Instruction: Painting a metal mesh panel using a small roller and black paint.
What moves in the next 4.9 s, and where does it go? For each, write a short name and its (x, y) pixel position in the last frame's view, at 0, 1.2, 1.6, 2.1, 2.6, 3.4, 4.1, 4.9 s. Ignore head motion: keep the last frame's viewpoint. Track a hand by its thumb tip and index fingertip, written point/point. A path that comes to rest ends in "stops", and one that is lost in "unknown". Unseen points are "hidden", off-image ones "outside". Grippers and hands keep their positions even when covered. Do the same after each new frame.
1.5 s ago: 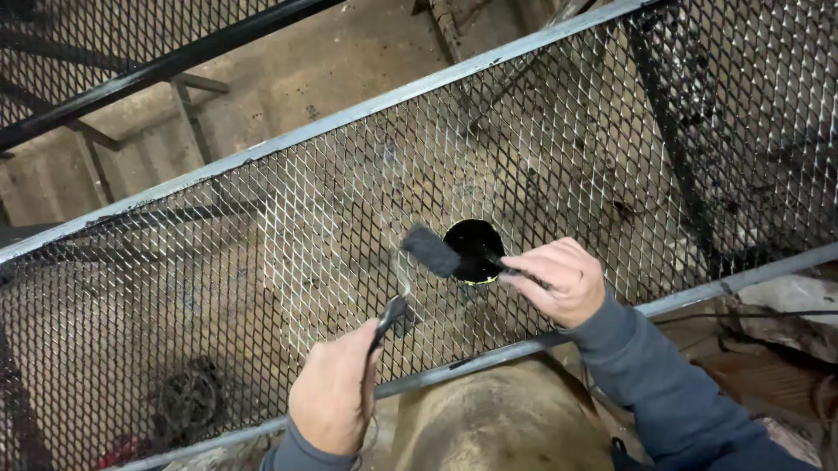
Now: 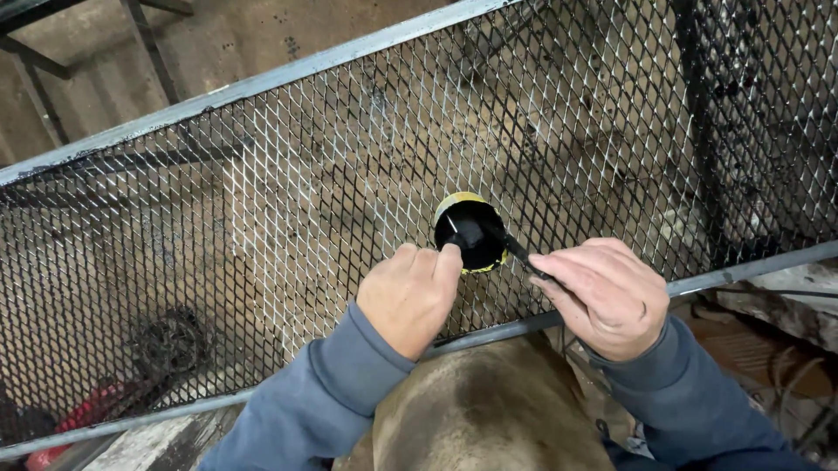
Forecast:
black-handled paintbrush: (519, 251) (517, 253) (516, 253) (520, 259) (512, 261) (522, 258) (517, 271) (516, 276)
left hand: (442, 275)/(450, 252) (450, 266)/(452, 251) stops
right hand: (534, 276)/(540, 254) (530, 277)/(534, 257) (531, 279)/(534, 258) (546, 287)/(551, 268) (536, 285)/(539, 264) (540, 285)/(542, 266) (539, 293)/(539, 272) (536, 298)/(536, 280)

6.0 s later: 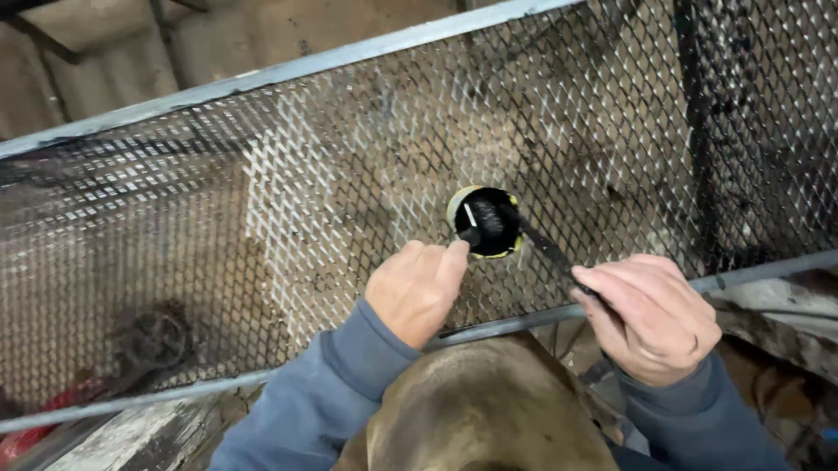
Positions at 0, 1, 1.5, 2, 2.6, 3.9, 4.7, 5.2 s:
small paint roller: (486, 216) (326, 197) (316, 191) (280, 140) (289, 118) (323, 273) (339, 234) (343, 98)
black-handled paintbrush: (546, 249) (539, 315) (505, 323) stops
left hand: (447, 275)/(460, 243) (346, 263)/(330, 247) (335, 255)/(315, 233) (306, 209)/(285, 187) (293, 203)/(280, 178) (343, 350)/(323, 323) (344, 310)/(328, 276) (372, 171)/(349, 137)
right hand: (578, 282)/(585, 266) (582, 251)/(589, 238) (545, 285)/(577, 242) (539, 298)/(587, 243) (546, 307)/(586, 270) (542, 325)/(556, 299) (532, 337)/(544, 312) (531, 348)/(542, 323)

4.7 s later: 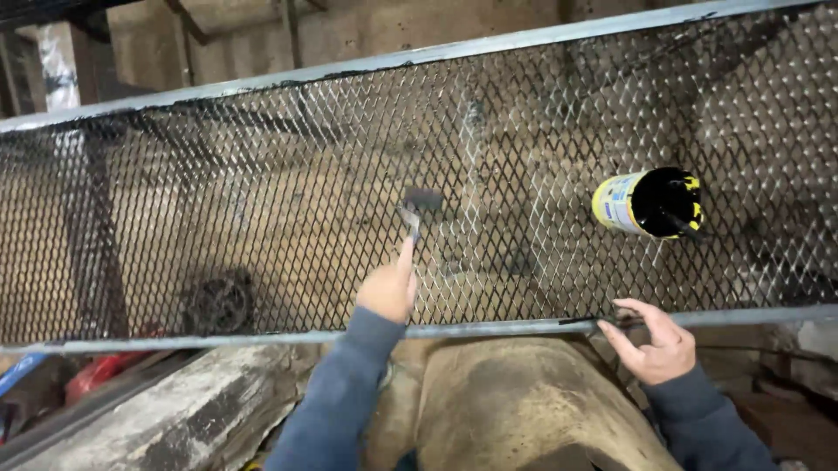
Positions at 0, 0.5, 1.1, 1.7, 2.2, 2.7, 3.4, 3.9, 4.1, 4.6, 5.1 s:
small paint roller: (422, 199) (450, 71) (417, 131) (420, 91) (430, 177) (436, 253) (441, 248) (466, 264) (471, 278) (490, 243) (448, 250)
left hand: (413, 272)/(404, 236) (463, 144)/(448, 109) (429, 197)/(413, 165) (430, 164)/(414, 131) (441, 246)/(424, 212) (445, 324)/(427, 288) (448, 319)/(433, 284) (451, 344)/(447, 305) (411, 340)/(432, 307) (416, 275)/(450, 253) (365, 277)/(404, 257)
right hand: (605, 325)/(623, 299) (602, 338)/(618, 312) (611, 332)/(627, 308) (612, 332)/(625, 305) (618, 328)/(632, 302) (625, 326)/(638, 300) (624, 322)/(635, 298) (618, 339)/(633, 315) (612, 350)/(631, 328) (574, 372)/(598, 357) (578, 371)/(602, 356)

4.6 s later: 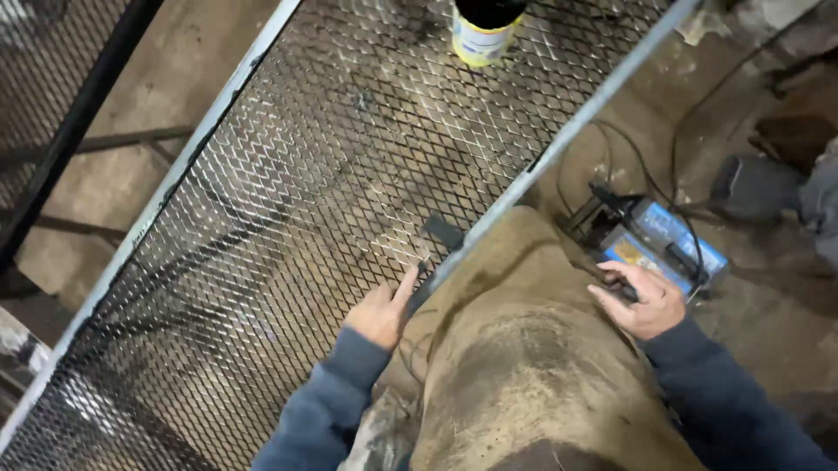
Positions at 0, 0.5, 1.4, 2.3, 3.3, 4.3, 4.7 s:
small paint roller: (443, 233) (418, 260) (412, 236) (350, 189) (361, 211) (343, 125) (305, 94)
left hand: (401, 304)/(414, 268) (365, 331)/(382, 296) (394, 313)/(392, 277) (404, 242)/(375, 226) (401, 265)/(375, 248) (383, 188)/(356, 163) (350, 139)/(319, 123)
right hand: (593, 293)/(604, 268) (598, 288)/(610, 262) (587, 261)/(587, 234) (581, 246)/(576, 221) (586, 243)/(580, 216) (597, 246)/(597, 218) (603, 226)/(597, 199)

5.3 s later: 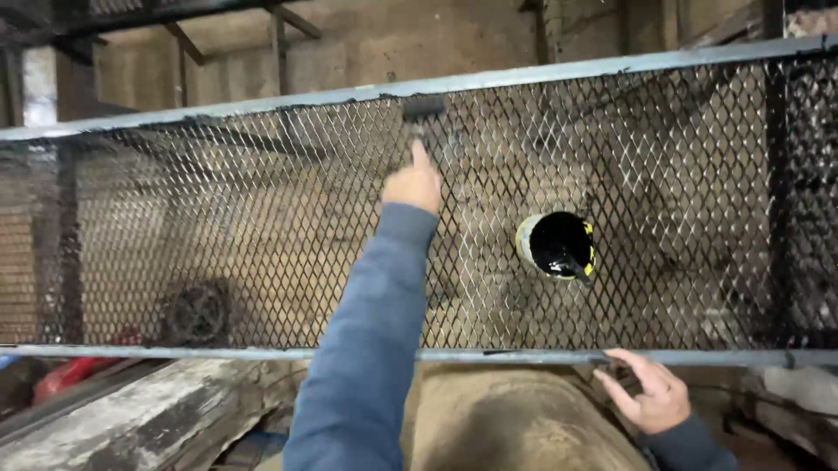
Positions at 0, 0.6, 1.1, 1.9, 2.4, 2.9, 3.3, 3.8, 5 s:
small paint roller: (423, 106) (452, 102) (440, 129) (443, 91) (435, 127) (442, 80) (448, 114) (455, 193) (435, 163)
yellow can of black paint: (555, 245) (555, 245) (545, 232) (600, 287) (611, 289) (617, 290) (625, 293) (632, 284) (626, 282)
black-handled paintbrush: (575, 268) (575, 268) (562, 256) (633, 323) (645, 323) (650, 326) (661, 329) (670, 317) (670, 313)
left hand: (427, 177)/(413, 148) (444, 172)/(438, 141) (444, 197)/(431, 165) (451, 160)/(436, 130) (433, 186)/(422, 151) (455, 143)/(437, 118) (458, 176)/(438, 144) (465, 261)/(446, 228) (448, 230)/(428, 195)
right hand: (600, 379)/(612, 355) (590, 370)/(603, 345) (536, 270)/(544, 215) (573, 307)/(578, 278) (580, 311)/(583, 283) (583, 308)/(593, 275) (587, 315)/(598, 280) (583, 309)/(610, 262) (581, 310)/(610, 248)

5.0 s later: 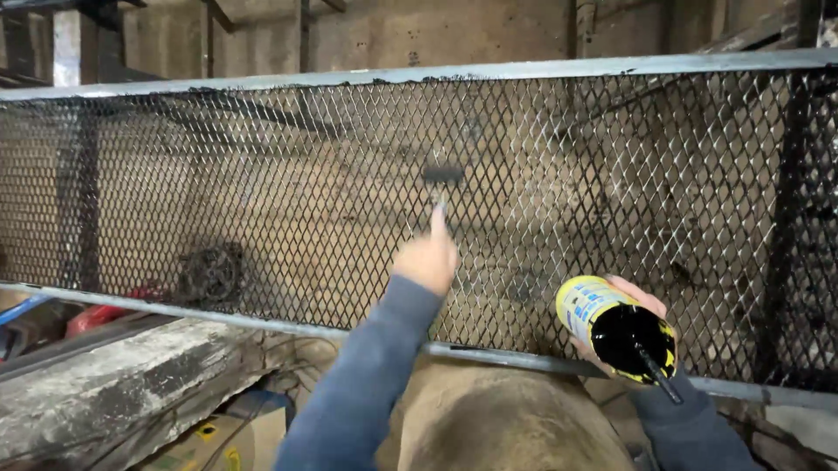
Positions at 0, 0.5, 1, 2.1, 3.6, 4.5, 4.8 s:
small paint roller: (443, 174) (446, 174) (446, 281) (445, 276) (449, 295) (432, 303) (451, 308)
yellow can of black paint: (615, 330) (613, 335) (613, 337) (632, 351) (627, 383) (619, 405) (621, 407)
black-handled paintbrush: (656, 372) (654, 378) (650, 380) (677, 398) (659, 439) (641, 469) (642, 468)
left hand: (449, 242)/(433, 205) (450, 240)/(435, 207) (448, 360)/(432, 319) (471, 349)/(441, 313) (437, 378)/(428, 340) (345, 316)/(386, 304) (361, 314)/(405, 303)
right hand: (573, 343)/(611, 283) (570, 341)/(615, 290) (568, 341)/(602, 298) (586, 366)/(631, 300) (578, 378)/(642, 334) (566, 399)/(640, 361) (566, 397)/(642, 362)

